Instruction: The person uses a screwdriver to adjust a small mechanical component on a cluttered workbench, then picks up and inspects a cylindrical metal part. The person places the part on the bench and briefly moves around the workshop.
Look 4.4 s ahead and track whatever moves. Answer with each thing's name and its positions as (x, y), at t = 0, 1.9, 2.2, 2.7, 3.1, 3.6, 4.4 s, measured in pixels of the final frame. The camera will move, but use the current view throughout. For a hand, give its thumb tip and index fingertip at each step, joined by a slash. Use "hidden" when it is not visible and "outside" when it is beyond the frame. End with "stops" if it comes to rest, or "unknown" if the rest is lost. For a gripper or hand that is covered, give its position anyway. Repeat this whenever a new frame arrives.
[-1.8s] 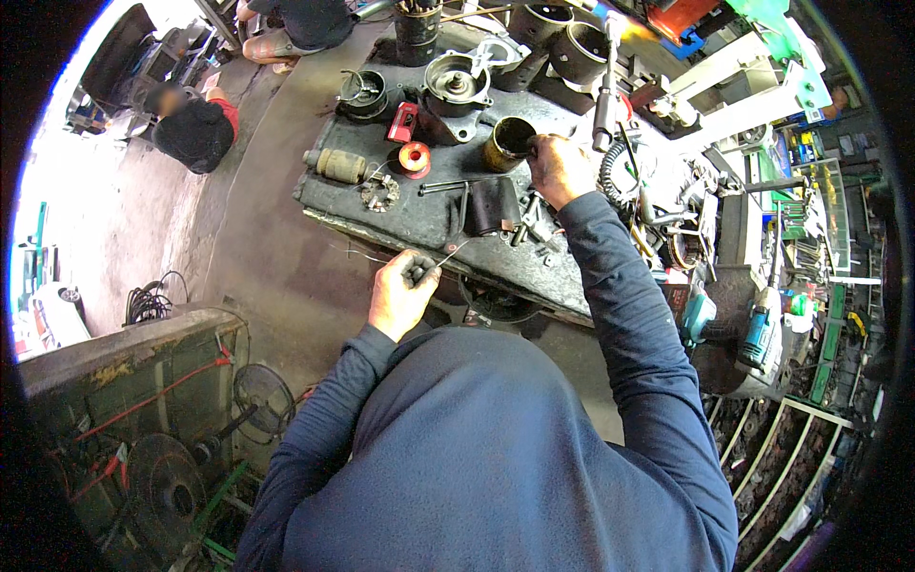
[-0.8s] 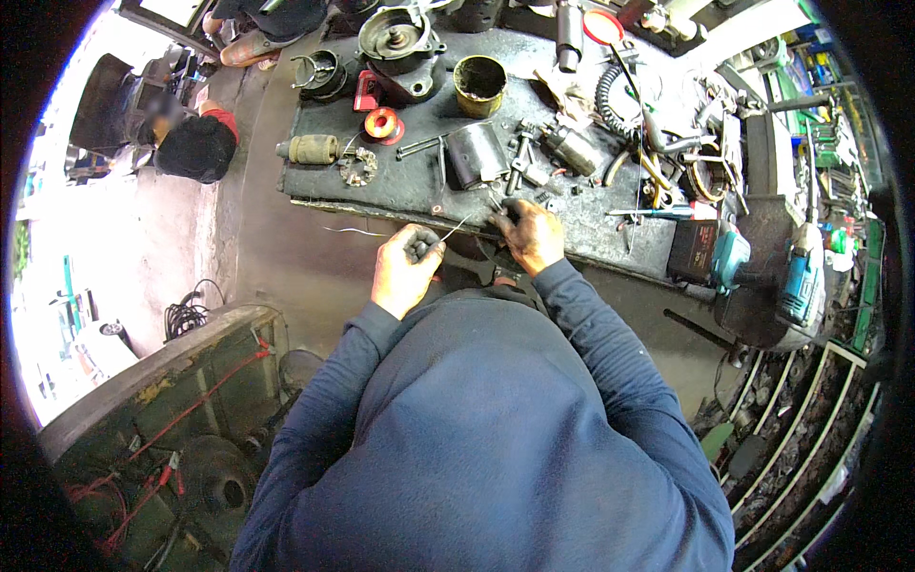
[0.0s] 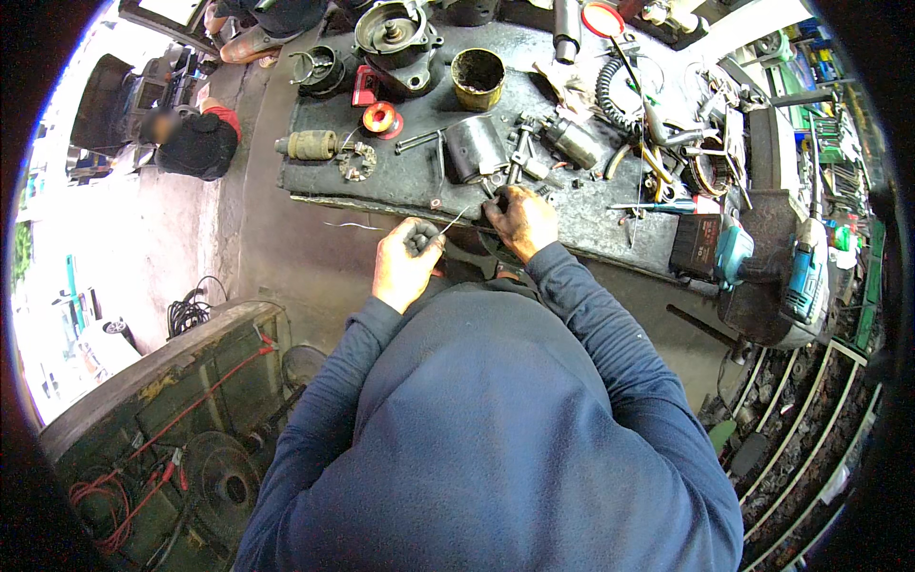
thin silver solder wire: (429, 240) (426, 265) (420, 251) (395, 280) (391, 287) (398, 277) (394, 273)
left hand: (440, 240)/(434, 240) (437, 265)/(430, 264) (430, 251)/(425, 248) (400, 279)/(394, 276) (394, 287)/(389, 286) (401, 277)/(395, 274) (399, 277)/(394, 276)
right hand: (487, 207)/(503, 202) (603, 32)/(582, 37) outside outside outside outside outside

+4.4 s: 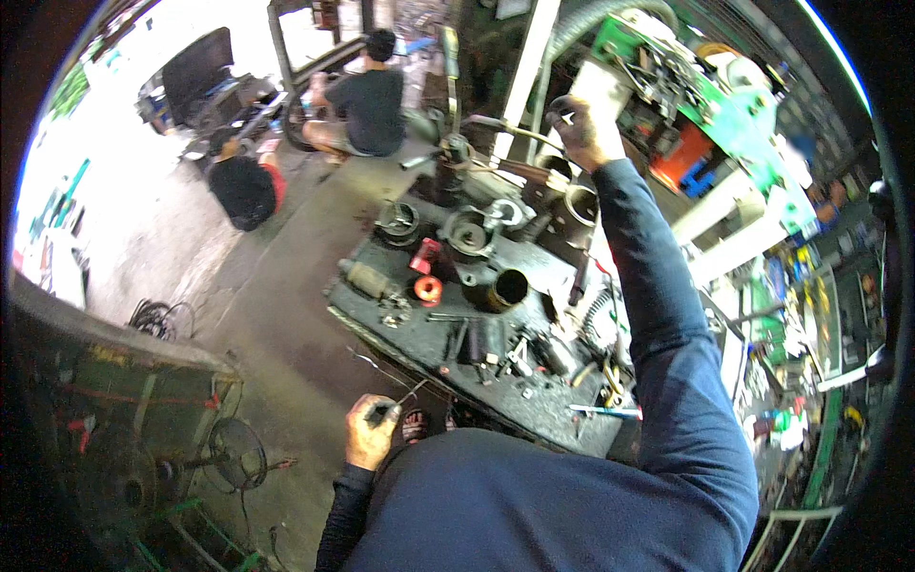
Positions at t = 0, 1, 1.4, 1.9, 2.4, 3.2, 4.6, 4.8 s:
thin silver solder wire: (393, 405) (427, 395) (442, 384) (444, 387) (464, 380) (461, 377) (483, 380) (480, 384)
large soldering iron with dark handle: (586, 260) (631, 308) (589, 409) (562, 418) (548, 394) (545, 388) stops
left hand: (396, 409)/(392, 408) (432, 398)/(430, 395) (450, 386)/(449, 384) (450, 390)/(449, 390) (466, 384)/(464, 380) (462, 379)/(460, 377) (488, 387)/(483, 374) (481, 388)/(480, 374)
right hand: (554, 118)/(559, 108) (630, 340)/(622, 350) (584, 456)/(587, 454) (585, 448)/(600, 432) (577, 420)/(590, 401) (572, 414)/(585, 391) (579, 400)/(591, 381) (580, 401)/(589, 379)

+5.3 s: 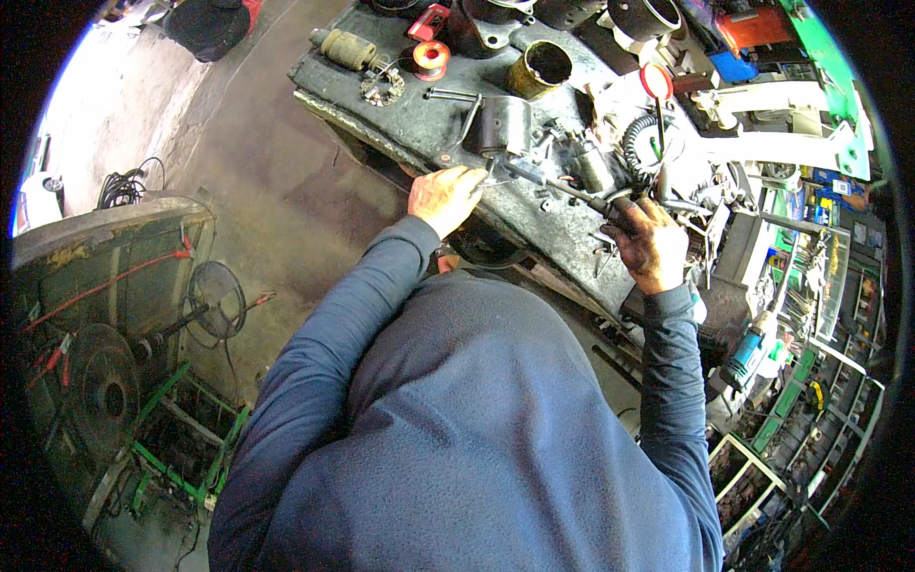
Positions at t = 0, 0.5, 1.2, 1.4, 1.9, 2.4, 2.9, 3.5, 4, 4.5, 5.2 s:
right hand: (610, 229)/(620, 205) (607, 230)/(622, 204) (611, 226)/(620, 196) (613, 222)/(621, 200) (610, 212)/(626, 193) stops

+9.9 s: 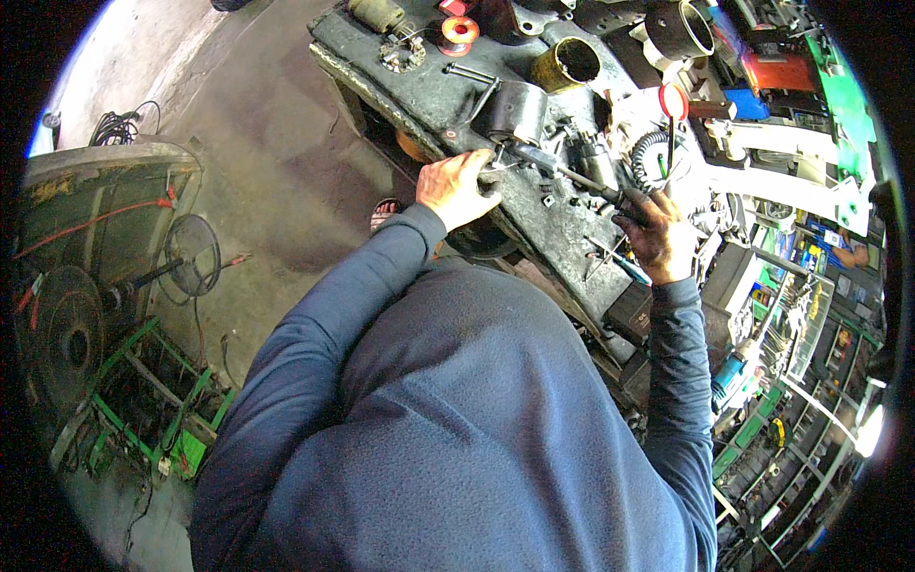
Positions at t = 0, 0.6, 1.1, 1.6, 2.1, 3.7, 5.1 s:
thin silver solder wire: (493, 167) (498, 168) (498, 174) (496, 166) (498, 170) (499, 170) (475, 157)
left hand: (494, 188)/(486, 156) (503, 179)/(490, 159) (502, 187)/(489, 174) (498, 176)/(485, 158) (497, 184)/(487, 163) (497, 180)/(491, 161) (475, 164)/(469, 151)
right hand: (619, 220)/(631, 192) (616, 228)/(627, 202) (619, 230)/(625, 204) (609, 219)/(621, 206) (611, 222)/(623, 210) (618, 229)/(628, 202) (610, 241)/(624, 219)

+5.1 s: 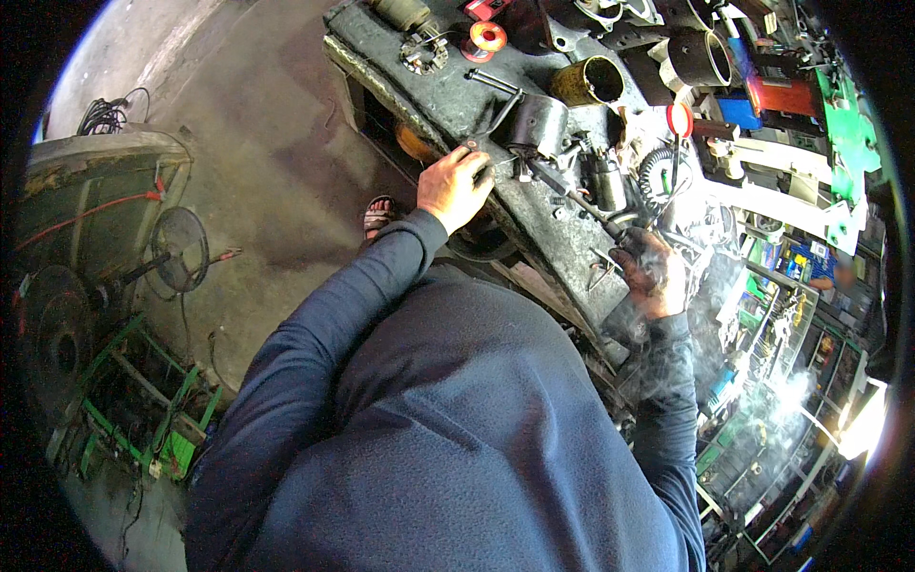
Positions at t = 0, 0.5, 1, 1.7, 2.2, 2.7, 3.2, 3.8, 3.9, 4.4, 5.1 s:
thin silver solder wire: (489, 166) (493, 165) (495, 165) (518, 183) (514, 180) (517, 181) (515, 186) (517, 183) (517, 182) (516, 181) hidden
left hand: (489, 173)/(483, 159) (493, 173)/(488, 158) (497, 171)/(492, 157) (517, 197)/(515, 173) (512, 193)/(511, 172) (514, 195)/(512, 174) (513, 201)/(514, 167) (511, 206)/(516, 174) (509, 207)/(514, 174) (509, 207)/(512, 173) (507, 221)/(515, 186)

